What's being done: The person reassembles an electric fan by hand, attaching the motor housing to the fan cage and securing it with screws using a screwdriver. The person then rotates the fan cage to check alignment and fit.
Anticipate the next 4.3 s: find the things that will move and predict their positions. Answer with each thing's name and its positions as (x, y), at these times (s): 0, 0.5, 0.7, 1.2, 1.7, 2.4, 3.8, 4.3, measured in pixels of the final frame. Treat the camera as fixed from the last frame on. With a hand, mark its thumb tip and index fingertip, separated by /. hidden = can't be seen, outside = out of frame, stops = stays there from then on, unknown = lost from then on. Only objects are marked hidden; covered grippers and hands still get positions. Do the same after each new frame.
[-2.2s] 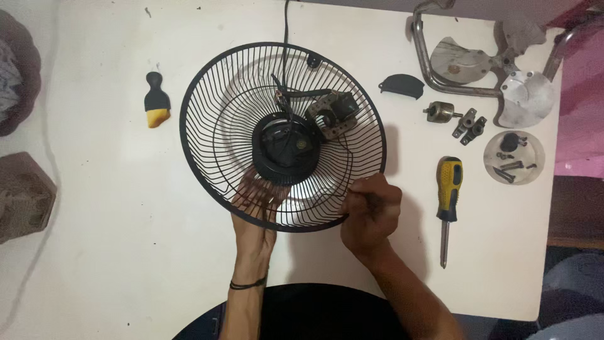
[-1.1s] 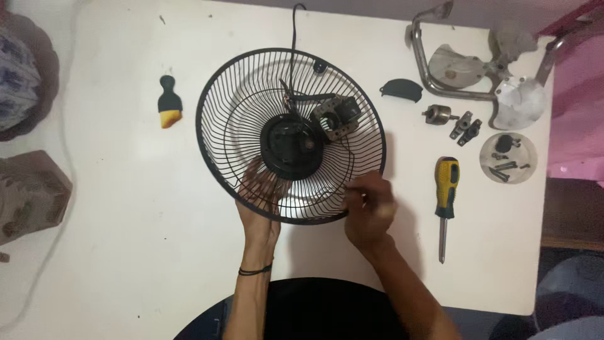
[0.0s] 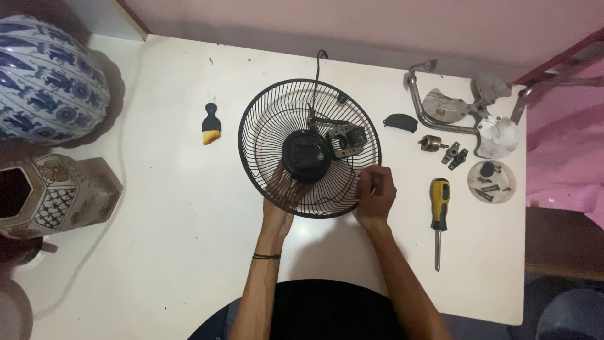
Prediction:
left hand: (290, 180)/(284, 161) (284, 178)/(285, 162) (287, 179)/(289, 165) (286, 181)/(277, 165) (285, 189)/(278, 168) (288, 197)/(268, 170) (286, 192)/(266, 167) (286, 192)/(266, 166)
right hand: (363, 172)/(366, 173) (375, 172)/(377, 169) (379, 171)/(378, 169) (377, 173)/(376, 170) (392, 164)/(389, 165) (336, 167)/(331, 164) (326, 175)/(327, 168) (337, 173)/(333, 167)

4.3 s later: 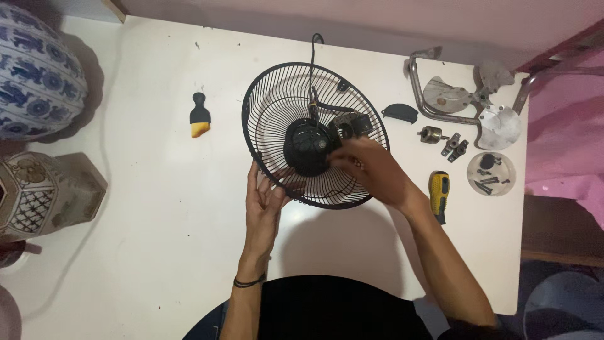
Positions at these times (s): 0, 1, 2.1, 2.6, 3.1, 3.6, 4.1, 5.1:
black wire fan cage with motor stator: (316, 135) (319, 106) (314, 90) (316, 91) (316, 94) (318, 93) (319, 94) (312, 103)
round black motor housing: (310, 146) (321, 137) (318, 126) (318, 125) (311, 128) (308, 131) (308, 131) (313, 132)
left hand: (282, 184)/(260, 156) (316, 167)/(312, 150) (308, 149)/(313, 143) (303, 144)/(311, 138) (292, 144)/(302, 137) (289, 150)/(296, 142) (290, 149)/(295, 141) (299, 156)/(305, 146)
right hand: (337, 164)/(332, 157) (350, 166)/(352, 149) (349, 142)/(346, 136) (349, 146)/(347, 135) (353, 147)/(351, 137) (357, 143)/(352, 133) (359, 143)/(355, 135) (333, 171)/(333, 153)

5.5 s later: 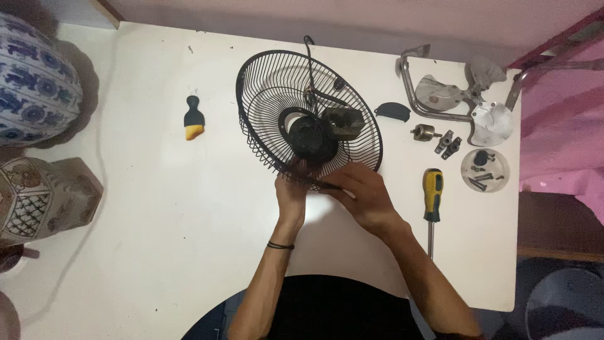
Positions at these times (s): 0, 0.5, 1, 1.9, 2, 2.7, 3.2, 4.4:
black wire fan cage with motor stator: (310, 120) (309, 127) (315, 129) (310, 128) (311, 130) (307, 131) stops
left hand: (306, 168)/(305, 155) (302, 168)/(303, 152) (293, 167)/(300, 161) (299, 166)/(302, 153) (299, 167)/(302, 153) (302, 170)/(298, 156) (294, 167)/(293, 153) (293, 168)/(291, 154)
right hand: (327, 191)/(325, 178) (332, 198)/(332, 185) (338, 201)/(337, 189) (331, 199)/(331, 189) (332, 201)/(329, 191) (326, 203)/(324, 192) (324, 205)/(322, 195) (324, 210)/(318, 198)

